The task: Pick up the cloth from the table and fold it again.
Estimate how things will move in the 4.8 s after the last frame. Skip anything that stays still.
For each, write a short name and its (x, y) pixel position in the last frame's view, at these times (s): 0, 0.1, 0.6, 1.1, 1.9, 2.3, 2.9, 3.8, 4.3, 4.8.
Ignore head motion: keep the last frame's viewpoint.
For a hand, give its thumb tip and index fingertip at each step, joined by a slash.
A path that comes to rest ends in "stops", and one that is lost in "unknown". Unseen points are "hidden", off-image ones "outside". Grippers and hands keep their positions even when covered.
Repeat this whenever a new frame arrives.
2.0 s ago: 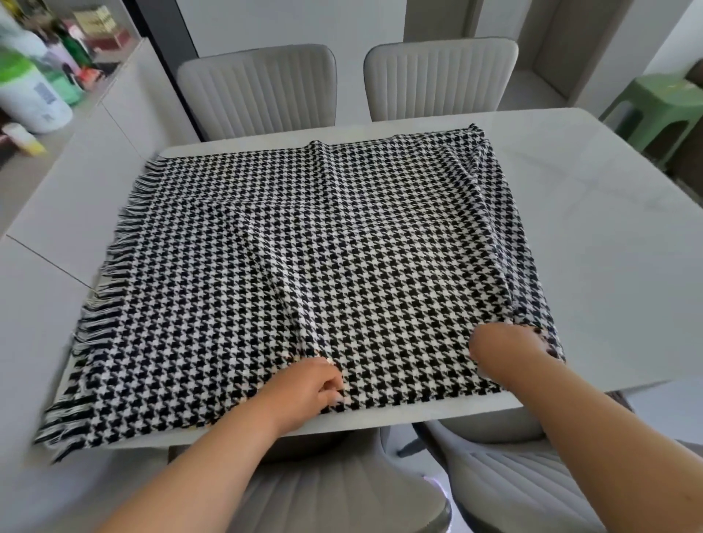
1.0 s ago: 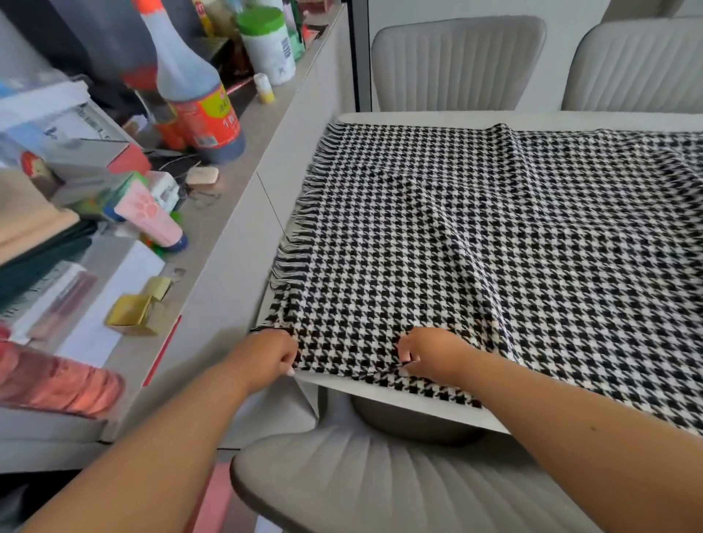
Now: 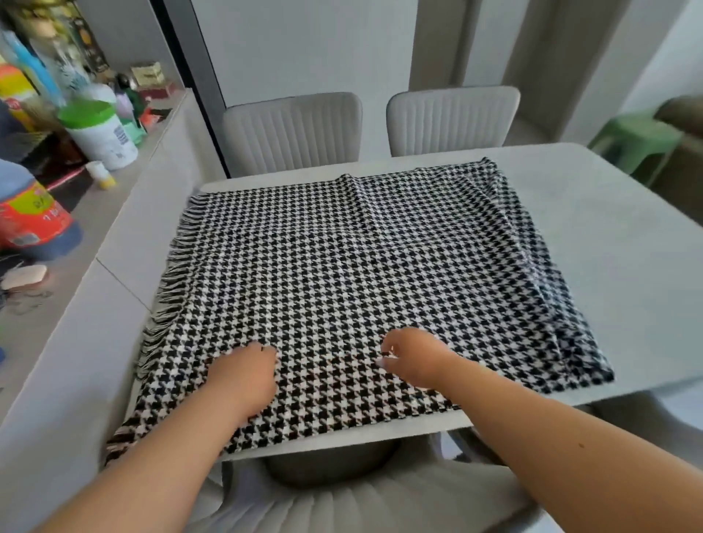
black and white houndstooth scarf: (357, 286) (357, 286) (391, 272) (422, 272) (402, 268) (404, 267) (396, 270) (418, 272) stops
left hand: (265, 370)/(272, 359) (314, 357)/(321, 348) (532, 365)/(519, 337) (537, 382)/(519, 349) (539, 389)/(525, 377) (546, 387)/(529, 374) (546, 388)/(530, 376) (549, 376)/(536, 364) (548, 383)/(537, 371) (554, 391)/(552, 389)
right hand: (377, 359)/(381, 348) (416, 342)/(421, 338) (569, 334)/(571, 314) (652, 351)/(653, 350) (580, 323)/(589, 330) (555, 312)/(581, 320) (572, 321)/(585, 317) (644, 378)/(632, 350) (675, 347)/(658, 348) (689, 364)/(665, 367)

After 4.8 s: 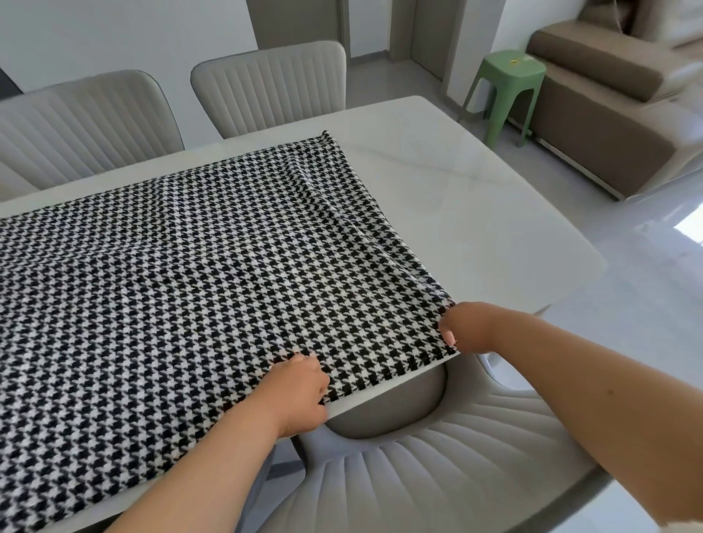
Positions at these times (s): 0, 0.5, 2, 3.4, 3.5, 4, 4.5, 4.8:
black and white houndstooth scarf: (181, 295) (251, 240) (251, 240) (251, 240) (251, 240) (251, 240) (249, 218) (251, 208)
left hand: (322, 401)/(317, 401) (383, 358)/(381, 366) (671, 137)/(674, 141) (449, 142)/(454, 147) (435, 153)/(438, 159) (384, 199)/(380, 205) (376, 219)/(380, 214) (393, 211)/(386, 210)
right hand: (463, 335)/(451, 340) (453, 310)/(449, 307) outside (437, 94)/(438, 97) (420, 103)/(422, 108) (357, 161)/(355, 168) (348, 174)/(352, 172) (352, 166)/(345, 167)

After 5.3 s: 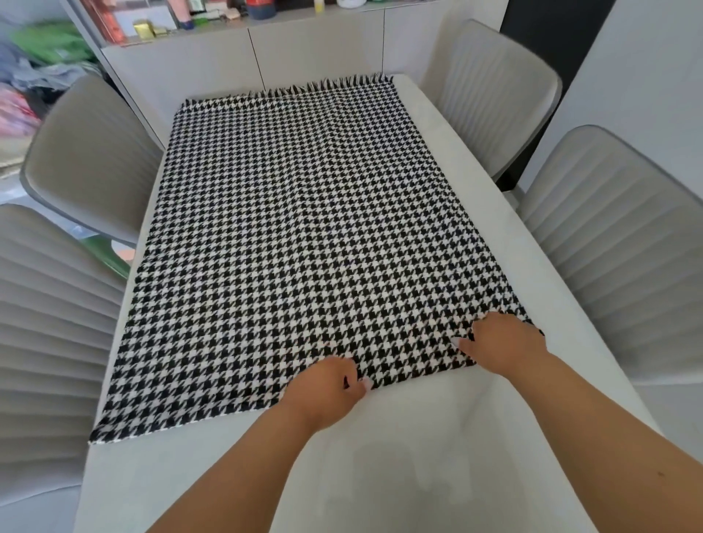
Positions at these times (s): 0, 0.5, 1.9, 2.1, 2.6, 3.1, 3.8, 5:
black and white houndstooth scarf: (302, 214) (302, 221) (302, 221) (298, 228) (302, 225) (314, 237) (317, 288) (327, 369)
left hand: (366, 382)/(353, 389) (263, 344)/(239, 324) (275, 427)/(264, 413) (284, 432)/(277, 435) (233, 375)/(236, 381) (246, 438)/(252, 470) (289, 511)/(279, 481) outside
right hand: (454, 338)/(481, 349) (424, 315)/(440, 301) (429, 363)/(450, 352) (467, 360)/(505, 383) (452, 322)/(457, 324) (482, 369)/(488, 367) (447, 463)/(452, 453) (540, 524)/(534, 524)

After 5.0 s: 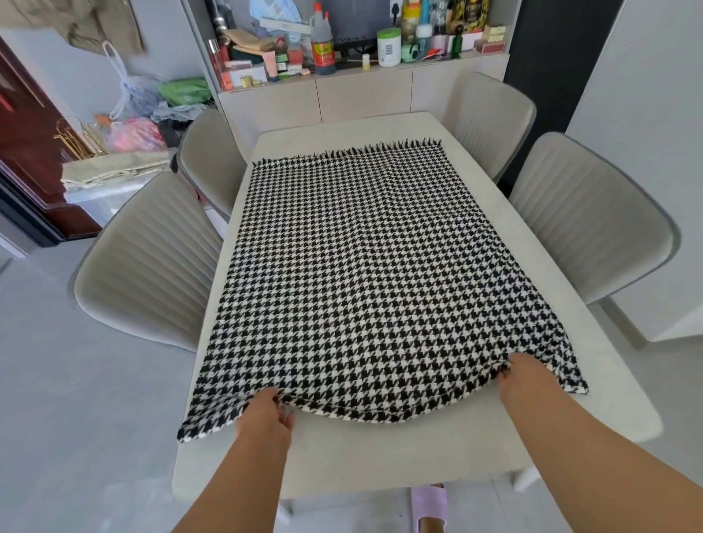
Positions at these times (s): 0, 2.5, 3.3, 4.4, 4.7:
black and white houndstooth scarf: (362, 258) (338, 138) (348, 231) stops
left hand: (280, 389)/(283, 395) (271, 124)/(272, 134) (316, 170)/(310, 164) (343, 283)/(330, 280) (343, 292)/(328, 279)
right hand: (498, 358)/(496, 365) (415, 113)/(410, 110) (380, 157)/(392, 153) (398, 278)/(416, 280) (415, 281)/(428, 265)

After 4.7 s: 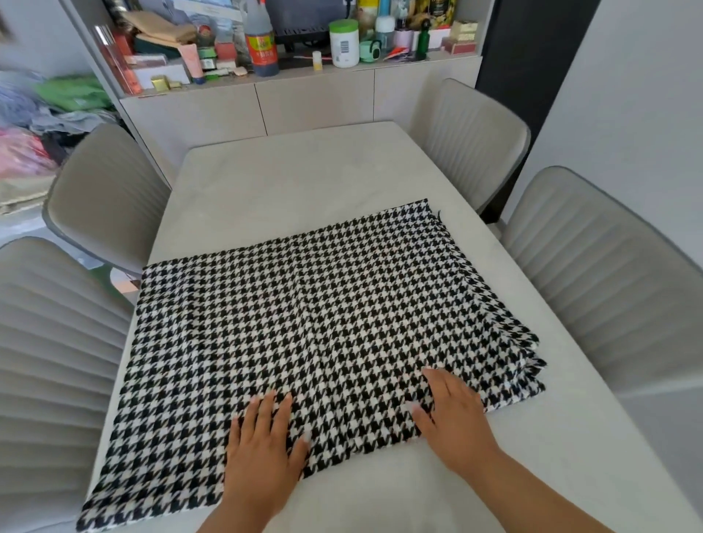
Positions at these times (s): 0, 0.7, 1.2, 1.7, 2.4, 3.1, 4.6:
black and white houndstooth scarf: (310, 335) (311, 333) (312, 334) (320, 331) (320, 330) (314, 329) (328, 332)
left hand: (307, 429)/(284, 392) (331, 431)/(306, 390) (336, 435)/(307, 391) (331, 429)/(305, 393) (330, 429)/(305, 392) (332, 430)/(304, 392) (316, 357)/(297, 329)
right hand: (410, 399)/(422, 364) (517, 363)/(510, 353) (545, 375)/(527, 363) (527, 345)/(533, 351) (529, 333)/(540, 350) (551, 357)/(568, 374) (373, 315)/(378, 289)

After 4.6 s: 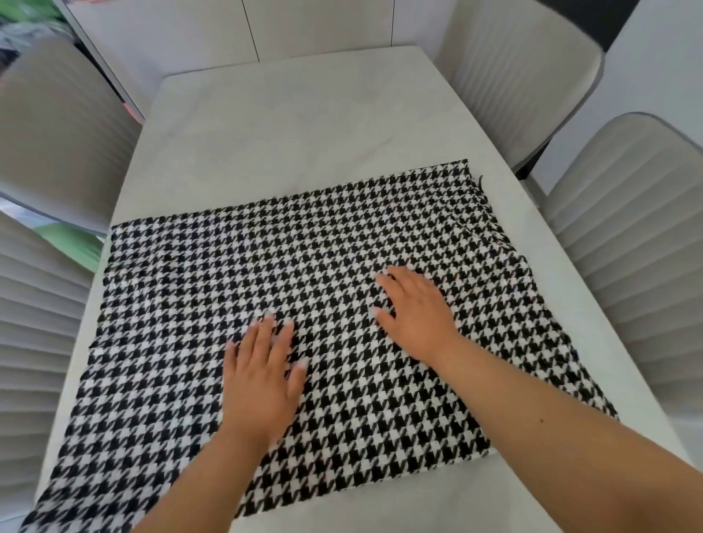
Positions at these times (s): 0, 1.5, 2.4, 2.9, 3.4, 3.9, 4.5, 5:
black and white houndstooth scarf: (319, 319) (319, 319) (323, 317) (319, 350) (319, 390) (315, 381) (322, 375) (287, 391)
left hand: (297, 358)/(278, 317) (162, 312)/(143, 288) (294, 467)/(284, 433) (323, 505)/(313, 485) outside/(473, 500) (540, 444)/(497, 425) (563, 465)/(582, 515) (389, 478)/(369, 408)
right hand: (374, 303)/(382, 269) (424, 294)/(449, 265) (520, 367)/(577, 348) (535, 430)/(542, 425) (543, 486)/(537, 457) (544, 373)/(498, 428) (515, 282)/(512, 279) (455, 248)/(459, 201)

